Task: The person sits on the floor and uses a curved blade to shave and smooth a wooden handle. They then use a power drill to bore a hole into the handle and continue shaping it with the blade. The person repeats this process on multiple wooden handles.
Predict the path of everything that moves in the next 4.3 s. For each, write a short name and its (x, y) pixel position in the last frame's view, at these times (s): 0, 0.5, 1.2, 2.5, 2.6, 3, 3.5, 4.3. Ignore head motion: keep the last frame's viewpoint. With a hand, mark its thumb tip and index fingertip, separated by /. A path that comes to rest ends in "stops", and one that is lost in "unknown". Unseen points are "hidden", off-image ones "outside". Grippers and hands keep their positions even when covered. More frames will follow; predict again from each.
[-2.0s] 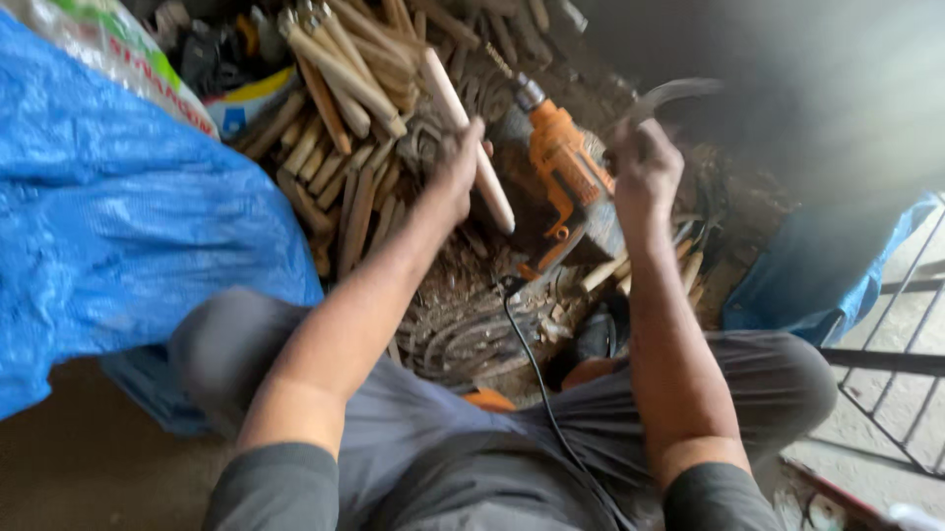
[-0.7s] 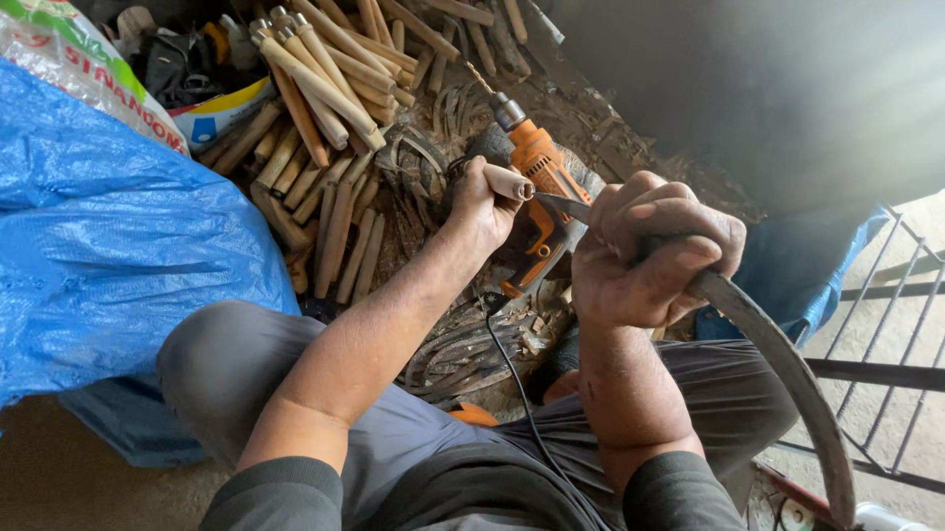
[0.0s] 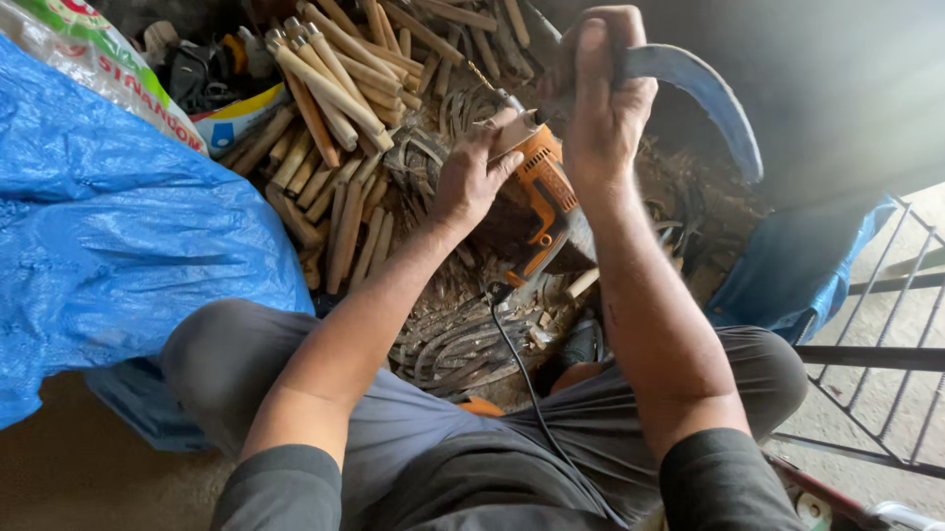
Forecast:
wooden handle: (509, 136) (530, 136) (503, 174) (488, 220) (495, 226) (500, 236) (460, 256) (407, 232)
curved sickle blade: (657, 62) (708, 65) (620, 88) (561, 82) (576, 88) (586, 97) (506, 102) (385, 103)
orange power drill: (543, 177) (543, 177) (543, 177) (543, 177) (543, 177) (543, 177) (543, 177) (469, 278)
left hand: (519, 152)/(511, 110) (529, 151)/(524, 122) (514, 185)/(507, 157) (512, 224)/(500, 222) (517, 232)/(505, 231) (524, 240)/(521, 221) (496, 212)/(492, 203) (421, 162)/(413, 163)
right hand: (591, 36)/(566, 53) (629, 45)/(612, 64) (587, 84)/(579, 102) (542, 104)/(521, 102) (559, 103)/(539, 112) (573, 105)/(547, 124) (547, 157)/(584, 129) (462, 310)/(484, 247)

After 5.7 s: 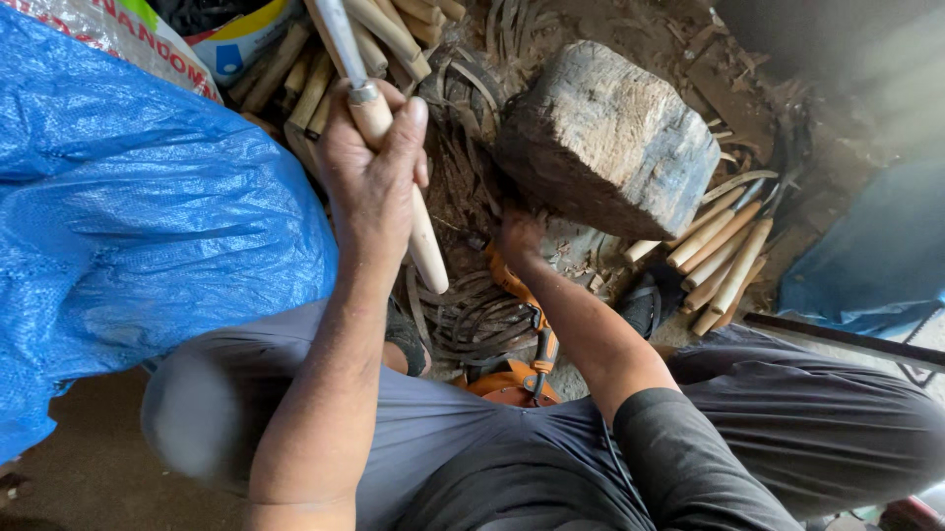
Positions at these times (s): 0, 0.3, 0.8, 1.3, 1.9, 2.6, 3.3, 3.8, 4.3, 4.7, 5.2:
wooden handle: (405, 192) (440, 187) (518, 162) (559, 119) (621, 21) (572, 62) (488, 161) (501, 238) (580, 119) (597, 130) (577, 196)
curved sickle blade: (335, 30) (433, 28) (534, 16) hidden hidden hidden outside outside outside (810, 7) outside
wooden chopping block: (608, 140) (608, 140) (633, 124) (655, 90) (665, 94) (614, 123) (603, 133) (621, 175) stops
left hand: (416, 105)/(407, 113) (473, 113)/(456, 121) (570, 129)/(537, 63) (600, 14)/outside (656, 26)/outside (599, 76)/(585, 26) (545, 87)/(528, 87) (562, 172)/(536, 186) (614, 109)/(596, 112) (628, 123)/(605, 123) (613, 178)/(597, 191)
right hand: (483, 208)/(494, 198) (485, 209)/(494, 195) (676, 196)/(695, 173) (736, 97)/(742, 92) (740, 96)/(760, 122) (688, 141)/(693, 167) (673, 132)/(700, 141) (659, 34)/(598, 11) (691, 20)/outside (725, 27)/(708, 17) outside

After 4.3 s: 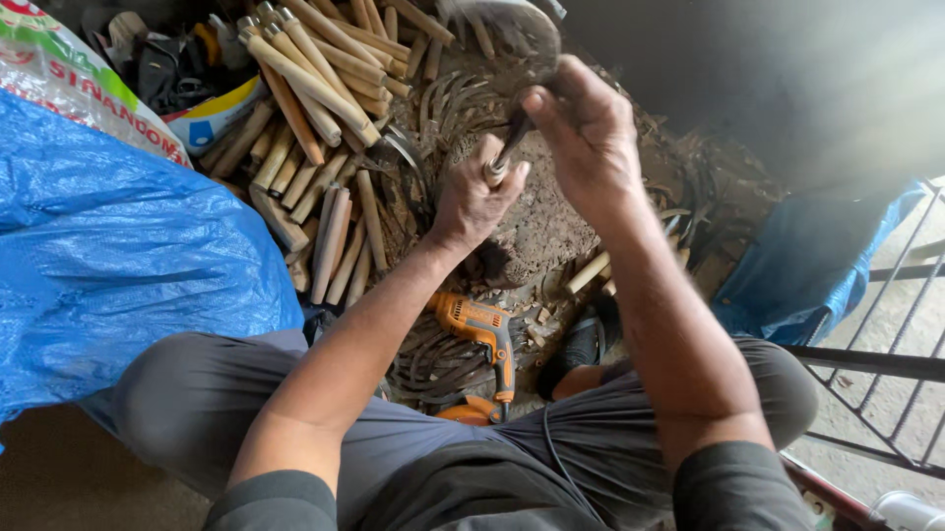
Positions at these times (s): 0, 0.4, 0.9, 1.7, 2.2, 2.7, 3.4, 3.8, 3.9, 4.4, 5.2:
wooden handle: (493, 174) (512, 182) (504, 238) (515, 179) (503, 171) (500, 164) (489, 169) (438, 240) (432, 244) (416, 235) (489, 216)
curved sickle blade: (539, 59) (622, 89) (764, 81) (642, 138) (589, 127) (596, 136) (588, 93) (510, 34) (486, 35) (470, 50) (588, 55)
left hand: (518, 166)/(506, 168) (535, 177)/(518, 177) (531, 221)/(520, 232) (539, 174)/(519, 184) (530, 161)/(514, 176) (526, 152)/(505, 167) (520, 168)/(492, 162) (477, 199)/(480, 172) (468, 201)/(472, 172) (456, 191)/(453, 176) (503, 213)/(493, 215)
right hand: (529, 100)/(526, 85) (568, 104)/(559, 98) (785, 62)/(716, 117) (605, 118)/(584, 154) (555, 120)/(540, 135) (534, 108)/(533, 115) (526, 115)/(531, 113) (488, 72)/(485, 56) (473, 64)/(466, 60) (500, 80)/(465, 57) (645, 2)/(579, 29)

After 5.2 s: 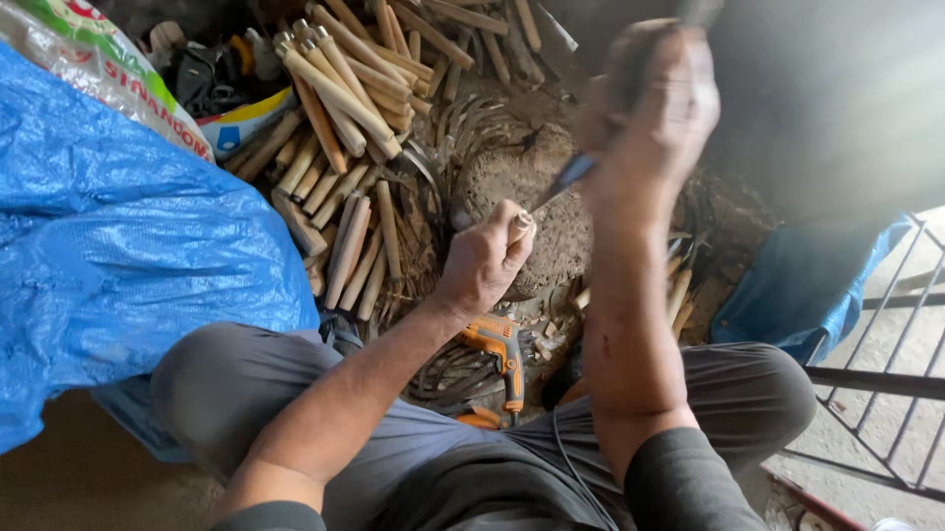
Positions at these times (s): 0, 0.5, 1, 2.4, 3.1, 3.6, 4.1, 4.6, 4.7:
wooden handle: (518, 229) (524, 236) (540, 221) (545, 223) (535, 212) (536, 215) (531, 207) (537, 202) (539, 194)
curved sickle blade: (642, 81) (700, 128) (775, 125) (635, 95) (623, 96) (644, 106) (716, 145) (675, 132) (675, 140)
left hand: (532, 226)/(522, 228) (552, 232)/(534, 236) (551, 237)/(555, 222) (566, 232)/(552, 231) (562, 219)/(548, 197) (558, 221)/(551, 199) (553, 213)/(544, 198) (557, 205)/(551, 196) (556, 200)/(550, 192)
right hand: (702, 37)/(633, 58) (725, 145)/(647, 150) (834, 121)/(748, 122) (639, 93)/(613, 120) (629, 87)/(600, 95) (646, 98)/(620, 108) (666, 140)/(692, 138) (600, 131)/(602, 134) (596, 134)/(598, 138)

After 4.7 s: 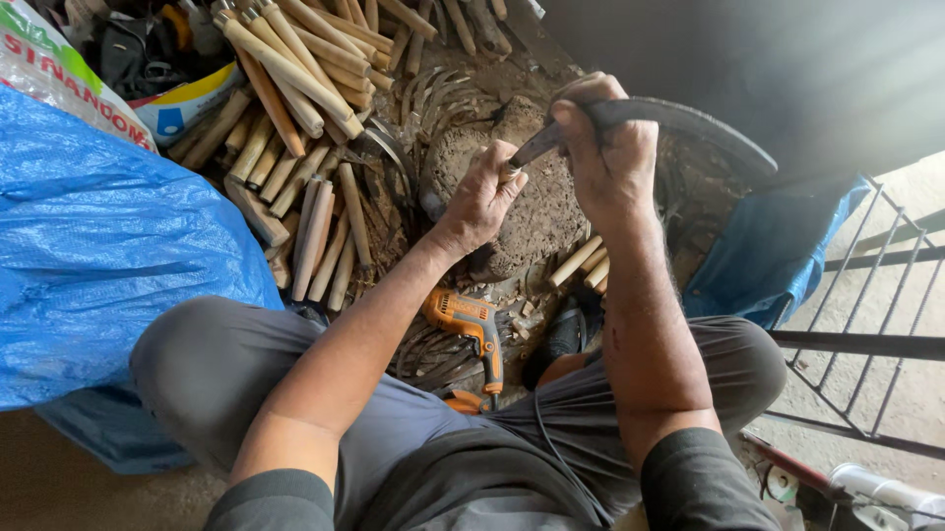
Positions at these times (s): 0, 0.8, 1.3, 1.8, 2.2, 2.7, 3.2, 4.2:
wooden handle: (506, 171) (497, 175) (486, 165) (430, 168) (424, 246) (422, 227) (410, 233) (362, 235)
curved sickle blade: (642, 109) (595, 123) (598, 96) (431, 163) (453, 89) (414, 51) (438, 73) (406, 271)
left hand: (524, 176)/(518, 168) (518, 174)/(507, 173) (512, 167)/(494, 157) (453, 177)/(441, 160) (444, 189)/(455, 176) (428, 160)/(445, 147) (441, 182)/(440, 141) (368, 141)/(381, 148)
right hand: (560, 105)/(563, 108) (545, 122)/(545, 128) (535, 88)/(539, 101) (489, 130)/(476, 121) (473, 124)/(446, 108) (419, 261)/(411, 227) (468, 207)/(453, 174) (431, 270)/(434, 256)

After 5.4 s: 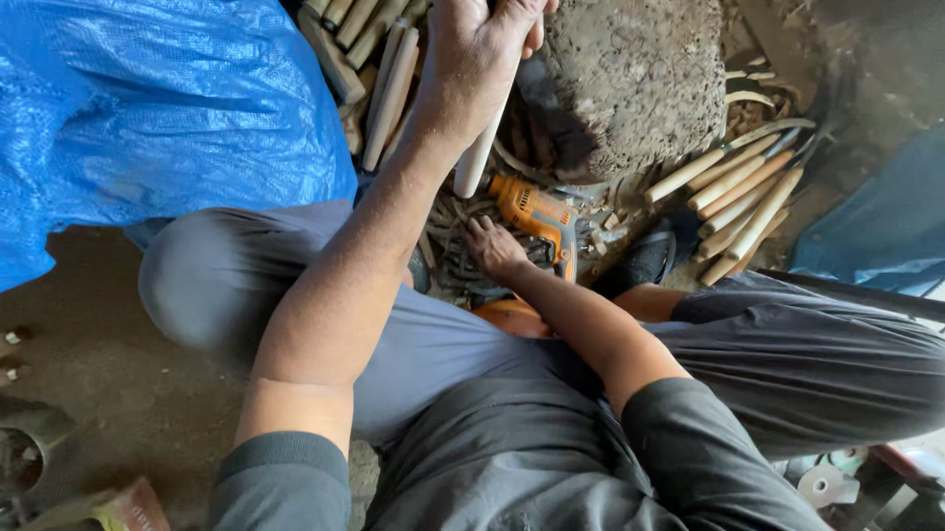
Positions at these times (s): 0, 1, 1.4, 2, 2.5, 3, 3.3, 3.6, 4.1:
wooden handle: (486, 125) (491, 119) (480, 110) (470, 42) (563, 41) outside (703, 1) (710, 11) (718, 16)
curved sickle blade: hidden hidden hidden (462, 201) outside outside outside outside outside
left hand: outside outside outside outside outside (696, 19)/outside (721, 32)/outside (725, 38)/outside (738, 47)/outside
right hand: (467, 247)/(457, 228) (444, 254)/(439, 229) (418, 227)/(431, 229) (484, 222)/(479, 219) outside outside outside outside outside

